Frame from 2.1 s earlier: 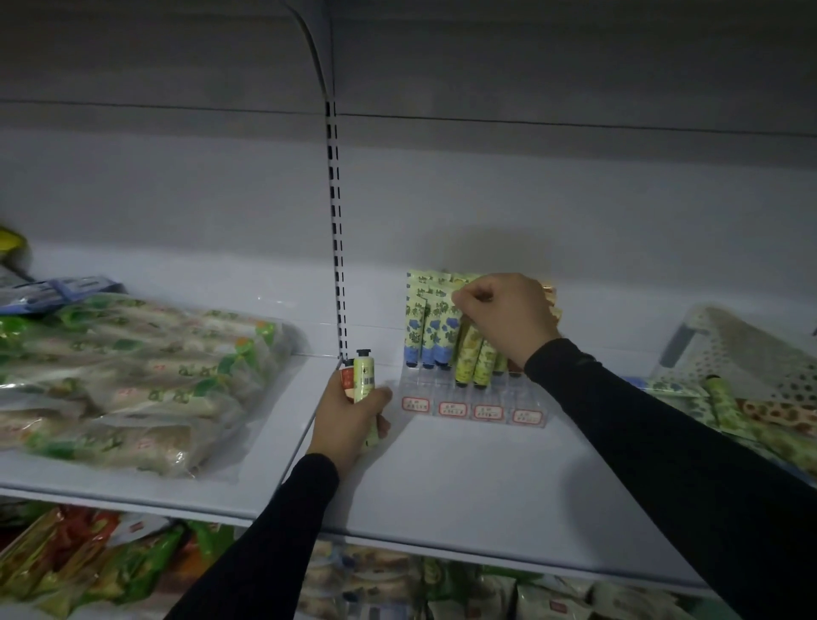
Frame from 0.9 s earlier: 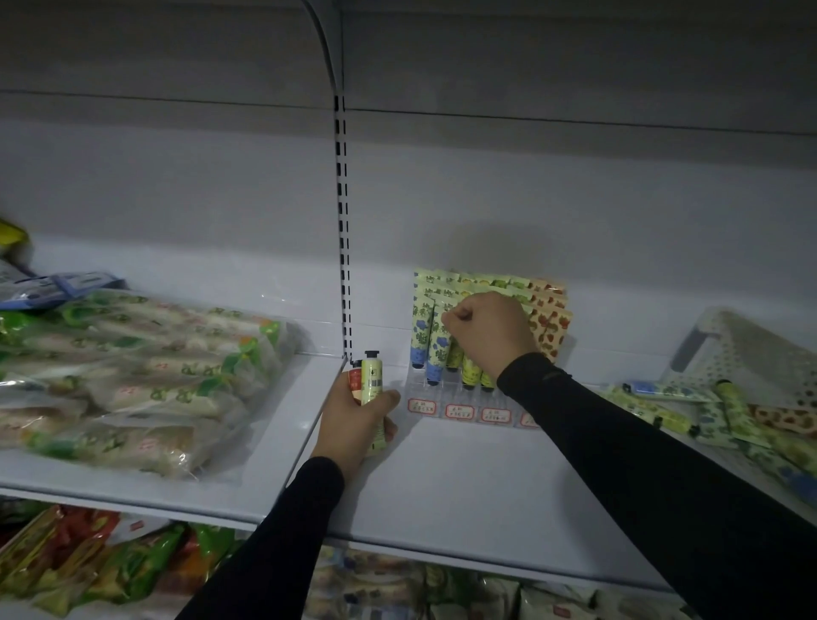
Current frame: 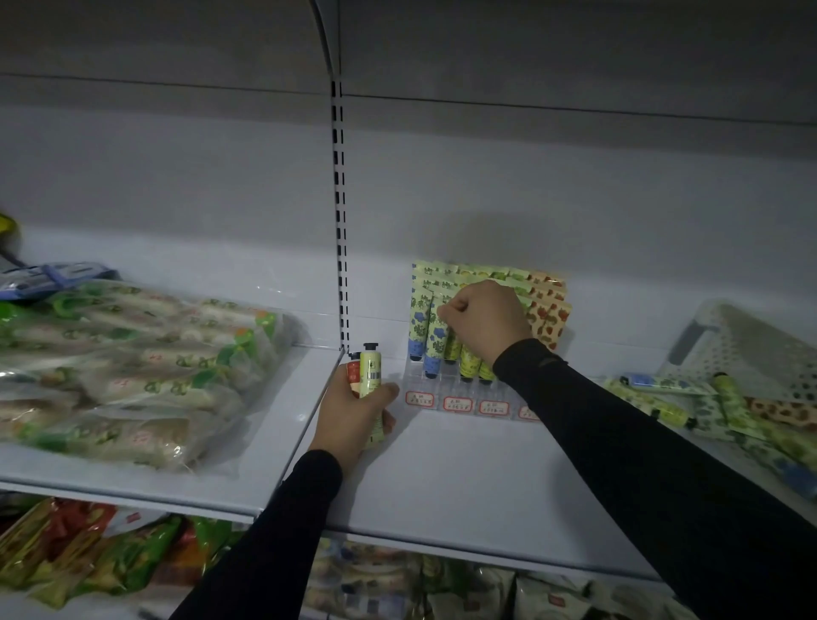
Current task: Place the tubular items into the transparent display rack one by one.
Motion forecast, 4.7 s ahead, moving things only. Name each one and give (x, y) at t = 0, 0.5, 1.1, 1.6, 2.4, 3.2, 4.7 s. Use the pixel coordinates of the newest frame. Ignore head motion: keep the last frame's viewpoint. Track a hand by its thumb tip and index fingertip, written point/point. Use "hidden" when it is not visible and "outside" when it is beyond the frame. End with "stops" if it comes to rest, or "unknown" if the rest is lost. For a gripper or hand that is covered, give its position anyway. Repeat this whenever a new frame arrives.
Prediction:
right hand: (447, 304)/(472, 325) (445, 302)/(469, 328) (447, 305)/(453, 324) (450, 302)/(472, 321) (443, 303)/(461, 326) (448, 295)/(461, 315) (440, 300)/(466, 320)

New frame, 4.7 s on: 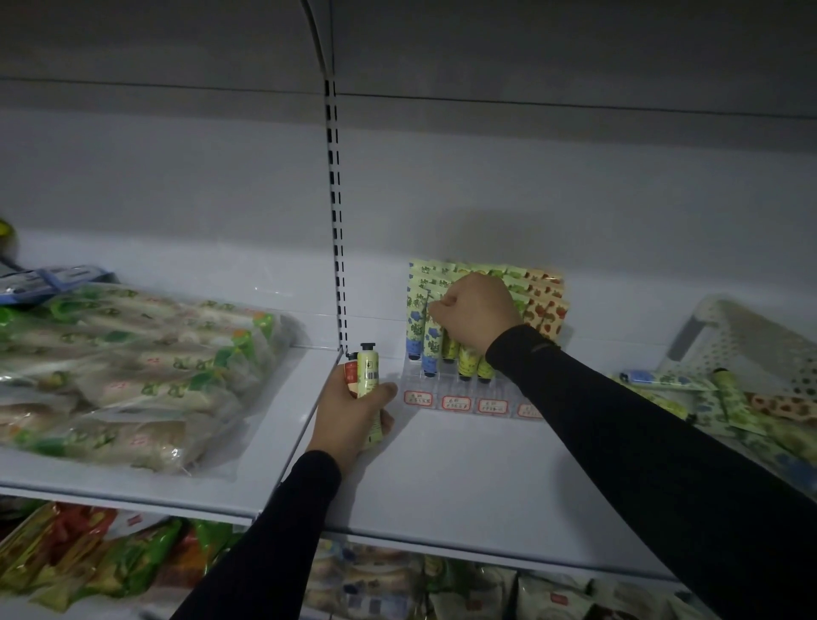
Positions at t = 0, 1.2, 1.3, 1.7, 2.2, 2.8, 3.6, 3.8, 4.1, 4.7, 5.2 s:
green tube with blue flowers: (433, 337) (434, 337) (435, 337) (434, 336) (418, 333) (415, 336) (415, 337) (415, 336) (420, 332) stops
light green patterned tube: (368, 381) (368, 380) (369, 381) (368, 380) (369, 381) (369, 380) (369, 381) (369, 380) (369, 381) (426, 384) (453, 374)
cream tube with red-brown pattern: (352, 377) (351, 376) (352, 377) (352, 376) (352, 377) (352, 377) (353, 377) (353, 377) (352, 377) (404, 384) (385, 385)
left hand: (391, 387)/(372, 382) (391, 385)/(371, 381) (391, 385)/(372, 381) (390, 385)/(371, 381) (391, 386)/(369, 382) (391, 385)/(371, 382) (392, 386)/(372, 382) (391, 386)/(371, 382) (392, 386)/(371, 381) (447, 401)/(424, 386) (433, 394)/(418, 373)
right hand: (437, 298)/(463, 318) (435, 298)/(463, 323) (437, 299)/(465, 323) (447, 297)/(469, 319) (426, 294)/(451, 319) (424, 300)/(448, 326) (420, 303)/(444, 318) (418, 303)/(440, 319) (422, 278)/(455, 313) (424, 350)/(424, 359) (480, 359)/(469, 344)

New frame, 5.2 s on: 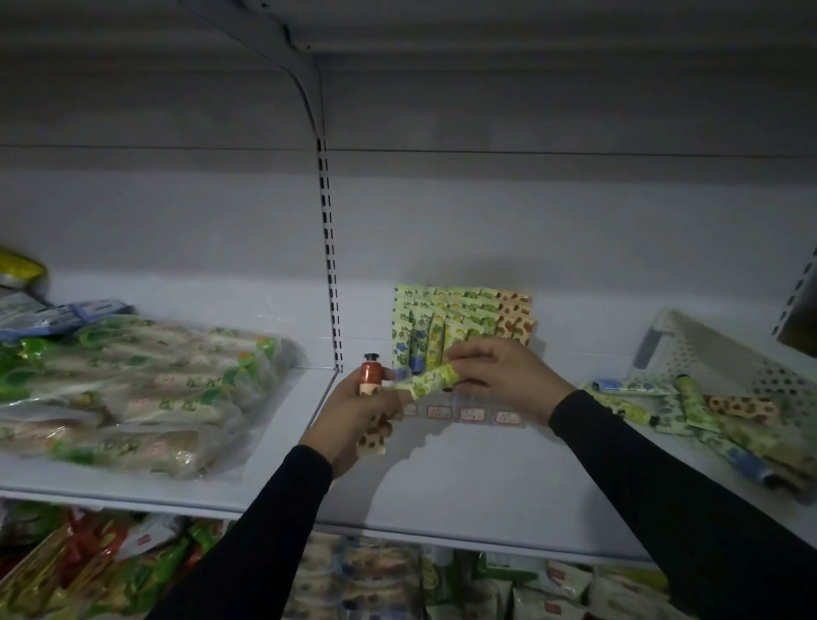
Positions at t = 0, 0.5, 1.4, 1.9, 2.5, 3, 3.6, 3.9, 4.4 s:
light green patterned tube: (429, 382) (443, 411) (508, 459) (509, 482) (518, 427) (516, 358) (488, 355) stops
cream tube with red-brown pattern: (370, 394) (396, 385) (381, 402) (385, 412) stops
left hand: (412, 400)/(399, 383) (437, 390)/(418, 382) (393, 398)/(386, 409) (399, 407)/(390, 415) (396, 413)/(392, 414) (406, 410)/(400, 408) stops
right hand: (452, 368)/(443, 356) (438, 403)/(439, 394) (511, 371)/(513, 371) (513, 461)/(508, 442) (522, 407)/(526, 413) (526, 340)/(524, 336) (494, 327)/(498, 340) stops

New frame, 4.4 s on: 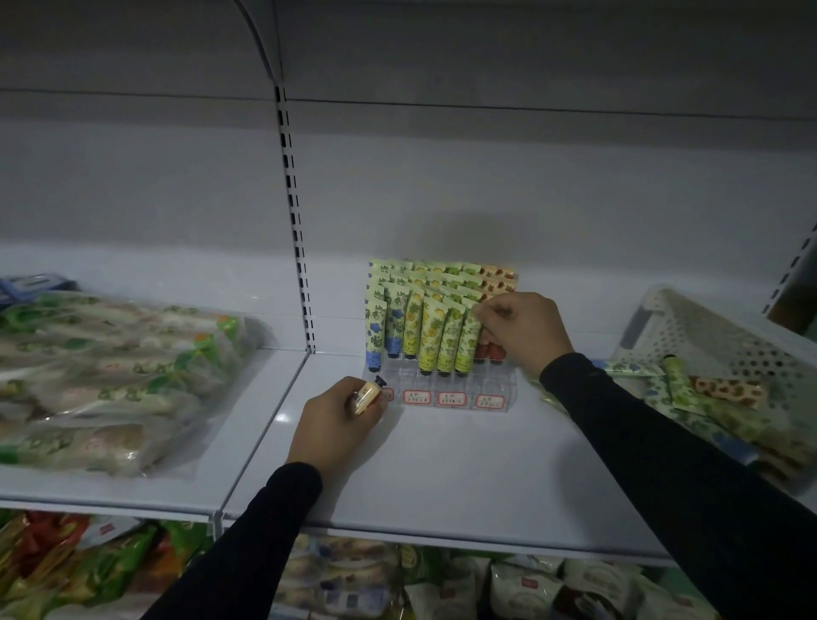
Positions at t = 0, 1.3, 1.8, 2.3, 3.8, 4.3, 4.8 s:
cream tube with red-brown pattern: (364, 398) (414, 381) (493, 369) (515, 355) (488, 340) stops
left hand: (382, 400)/(377, 396) (428, 392)/(426, 387) (469, 388)/(454, 380) (471, 419)/(455, 404) (467, 456)/(438, 428) (467, 449)/(450, 419) (584, 432)/(567, 392)
right hand: (478, 304)/(477, 316) (484, 343)/(481, 361) (506, 366)/(497, 366) (528, 327)/(525, 331) (491, 314)/(495, 325) (529, 307)/(527, 329) (619, 389)/(621, 371)

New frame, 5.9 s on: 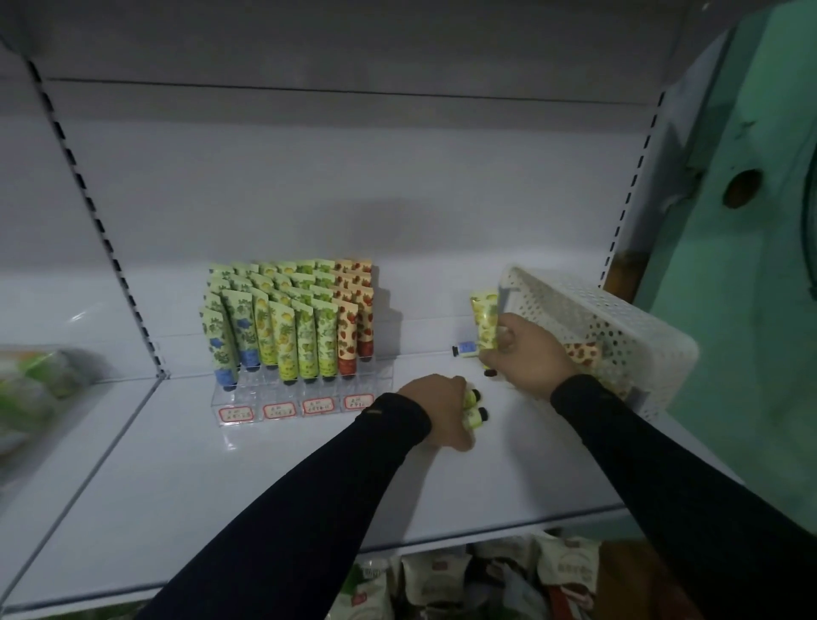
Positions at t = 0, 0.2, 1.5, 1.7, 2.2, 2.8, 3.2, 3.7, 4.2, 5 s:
green tube with yellow flowers: (486, 331) (486, 340) (244, 336) (244, 340) (241, 349) stops
green tube with yellow flowers: (470, 418) (444, 430) (177, 414) (175, 414) (172, 414) (179, 412) (184, 412) (247, 405) (286, 402) (292, 365)
yellow-green patterned tube: (467, 399) (442, 410) (157, 406) (156, 405) (153, 407) (159, 405) (165, 405) (224, 400) (220, 382) (182, 404)
left hand: (470, 436)/(457, 403) (450, 448)/(437, 411) (187, 426)/(163, 388) (188, 426)/(160, 388) (186, 427)/(158, 387) (193, 421)/(161, 388) (197, 419)/(165, 386) (257, 426)/(246, 385) (249, 395)/(241, 375) (191, 401)/(189, 402)
right hand: (480, 351)/(483, 331) (472, 354)/(482, 350) (257, 292)/(263, 307) (256, 298)/(266, 322) (262, 303)/(278, 336) (263, 305)/(277, 330) (257, 291)/(269, 323) (252, 373)/(256, 374) (305, 376)/(309, 400) (299, 323)/(299, 338)

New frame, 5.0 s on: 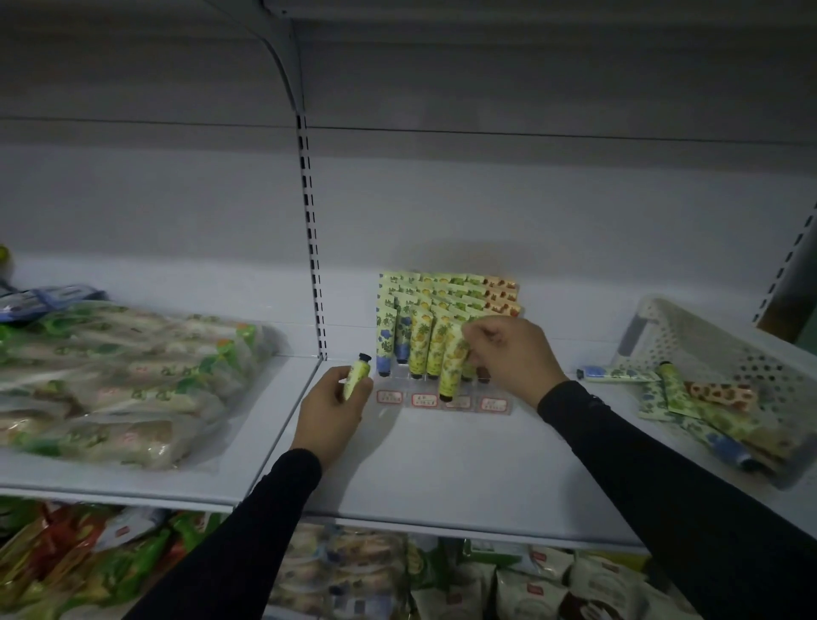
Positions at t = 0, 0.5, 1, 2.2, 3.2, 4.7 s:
green tube with yellow flowers: (453, 360) (436, 351) (435, 356) (436, 356) (436, 356) (437, 377)
yellow-green patterned tube: (356, 380) (358, 389) (358, 390) (360, 391) (360, 389) (433, 358)
left hand: (367, 378)/(366, 378) (371, 389)/(366, 383) (371, 390)/(366, 384) (371, 391)/(367, 385) (370, 395)/(369, 386) (414, 391)/(412, 393)
right hand: (466, 325)/(460, 338) (449, 319)/(445, 329) (443, 326)/(444, 341) (447, 325)/(455, 348) (444, 321)/(455, 348) (461, 342)/(458, 342)

